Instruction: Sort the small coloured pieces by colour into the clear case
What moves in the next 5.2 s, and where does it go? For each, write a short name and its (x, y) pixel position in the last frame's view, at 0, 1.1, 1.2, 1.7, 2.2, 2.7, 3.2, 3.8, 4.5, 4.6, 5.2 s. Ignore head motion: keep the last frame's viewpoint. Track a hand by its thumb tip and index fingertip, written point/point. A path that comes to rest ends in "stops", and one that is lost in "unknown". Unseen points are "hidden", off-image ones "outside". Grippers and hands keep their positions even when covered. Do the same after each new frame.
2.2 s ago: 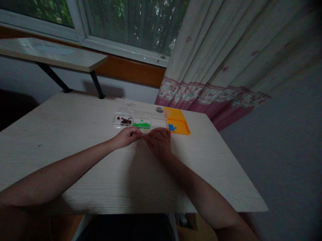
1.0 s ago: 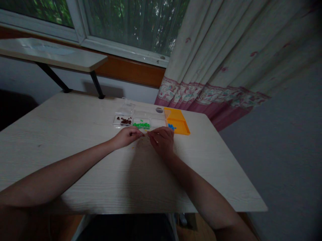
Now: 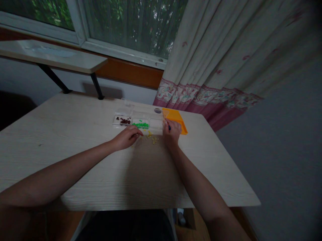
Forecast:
small yellow piece: hidden hidden hidden (142, 141) (140, 135) (141, 132) (140, 132) (141, 133) (163, 122) hidden hidden
left hand: (138, 135)/(143, 136) (140, 139)/(140, 140) (140, 139)/(142, 139) (141, 142)/(141, 142) (141, 135)/(139, 136) (141, 131)/(138, 135) (141, 131)/(139, 135) (141, 131)/(139, 136) (142, 134)/(143, 135) (142, 134)/(143, 135) (143, 142)/(147, 140)
right hand: (167, 123)/(166, 119) (165, 123)/(163, 122) (165, 123)/(163, 122) (165, 123)/(162, 122) (160, 125)/(158, 124) (144, 135)/(143, 132) (143, 136)/(142, 134) (144, 136)/(142, 134) (165, 122)/(164, 122) stops

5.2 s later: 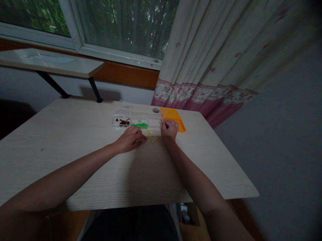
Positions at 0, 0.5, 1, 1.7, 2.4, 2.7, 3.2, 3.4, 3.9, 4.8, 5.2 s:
small yellow piece: hidden (144, 140) (141, 135) (140, 132) (141, 132) (141, 132) (159, 123) (160, 122) hidden hidden hidden
left hand: (143, 142)/(146, 140) (143, 143)/(143, 141) (141, 135)/(141, 136) (140, 131)/(139, 134) (140, 131)/(140, 133) (140, 132)/(140, 134) (142, 137)/(147, 132) (143, 141)/(148, 134) (143, 143)/(148, 136) (143, 143)/(146, 139) (144, 145)/(145, 142)
right hand: (163, 121)/(162, 121) (162, 121)/(161, 121) (152, 128)/(151, 127) (143, 135)/(142, 134) (144, 135)/(142, 134) (144, 135)/(142, 134) (160, 122)/(160, 122) (162, 122)/(161, 122) stops

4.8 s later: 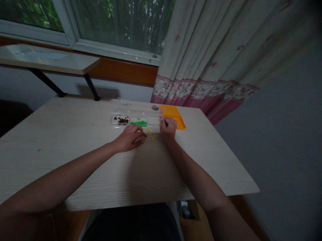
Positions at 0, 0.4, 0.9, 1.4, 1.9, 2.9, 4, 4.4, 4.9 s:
small yellow piece: hidden (144, 141) (142, 137) (139, 130) (140, 131) (162, 119) hidden hidden hidden
left hand: (142, 141)/(146, 137) (143, 143)/(144, 140) (142, 138)/(142, 139) (138, 129)/(138, 131) (140, 130)/(139, 133) (142, 140)/(143, 137) (141, 142)/(139, 137) (140, 140)/(139, 139) (139, 138)/(139, 139)
right hand: (163, 119)/(161, 118) (163, 119)/(161, 118) (162, 119)/(160, 118) (141, 133)/(141, 129) (141, 133)/(141, 132) (164, 118)/(163, 118) (164, 119)/(163, 119) (163, 119)/(163, 120) (150, 128)/(149, 127)

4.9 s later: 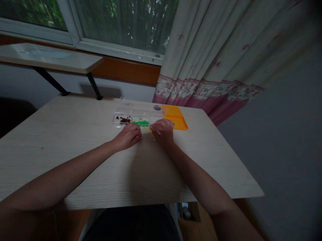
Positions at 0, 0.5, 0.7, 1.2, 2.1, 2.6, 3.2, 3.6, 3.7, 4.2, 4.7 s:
small yellow piece: (141, 138) (143, 139) (142, 137) (141, 132) (143, 131) (161, 120) hidden hidden hidden hidden hidden
left hand: (141, 138)/(141, 138) (143, 140)/(142, 139) (142, 139)/(141, 138) (141, 131)/(140, 132) (142, 130)/(143, 133) (145, 141)/(151, 133) (146, 143)/(150, 137) (145, 141)/(148, 133) (144, 140)/(147, 133) (144, 138)/(144, 136) (143, 137)/(143, 137)
right hand: (152, 128)/(151, 127) (152, 127)/(151, 127) (151, 127)/(150, 128) (144, 135)/(144, 131) (145, 132)/(145, 132) (164, 119)/(163, 121) (162, 120)/(161, 120) stops

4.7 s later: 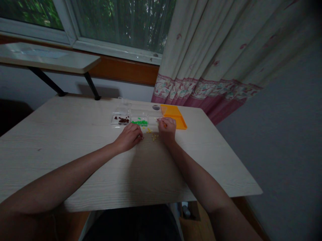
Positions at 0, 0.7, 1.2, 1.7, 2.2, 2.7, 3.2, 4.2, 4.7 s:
small yellow piece: (142, 137) (142, 140) (142, 139) (140, 132) (140, 132) (139, 132) (162, 118) hidden hidden
left hand: (142, 137)/(141, 138) (143, 142)/(141, 139) (142, 140)/(141, 140) (140, 133)/(140, 134) (140, 131)/(139, 134) (139, 130)/(139, 134) (139, 131)/(141, 134) (140, 133)/(142, 134) (139, 134)/(142, 134)
right hand: (160, 120)/(158, 121) (158, 122)/(156, 123) (156, 122)/(154, 123) (148, 129)/(146, 127) (142, 134)/(141, 133) (142, 135)/(141, 135) (164, 119)/(163, 119) (152, 130)/(152, 131) (152, 130)/(152, 131)

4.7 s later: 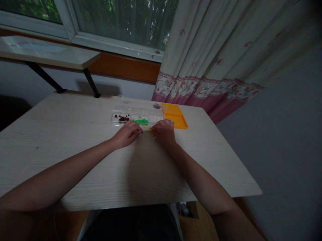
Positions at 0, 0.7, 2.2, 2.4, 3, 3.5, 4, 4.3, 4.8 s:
small yellow piece: (150, 130) (143, 131) (165, 118) (164, 118) hidden hidden hidden hidden hidden
small yellow piece: hidden hidden hidden hidden hidden (154, 131) (149, 129) (144, 131) (142, 131)
right hand: (152, 129)/(153, 130) (144, 131)/(144, 131) (166, 118)/(165, 118) (167, 118)/(165, 118) (165, 118)/(164, 119) (155, 130)/(155, 131) (150, 129)/(149, 130) (146, 132)/(144, 131) (145, 135)/(141, 132)

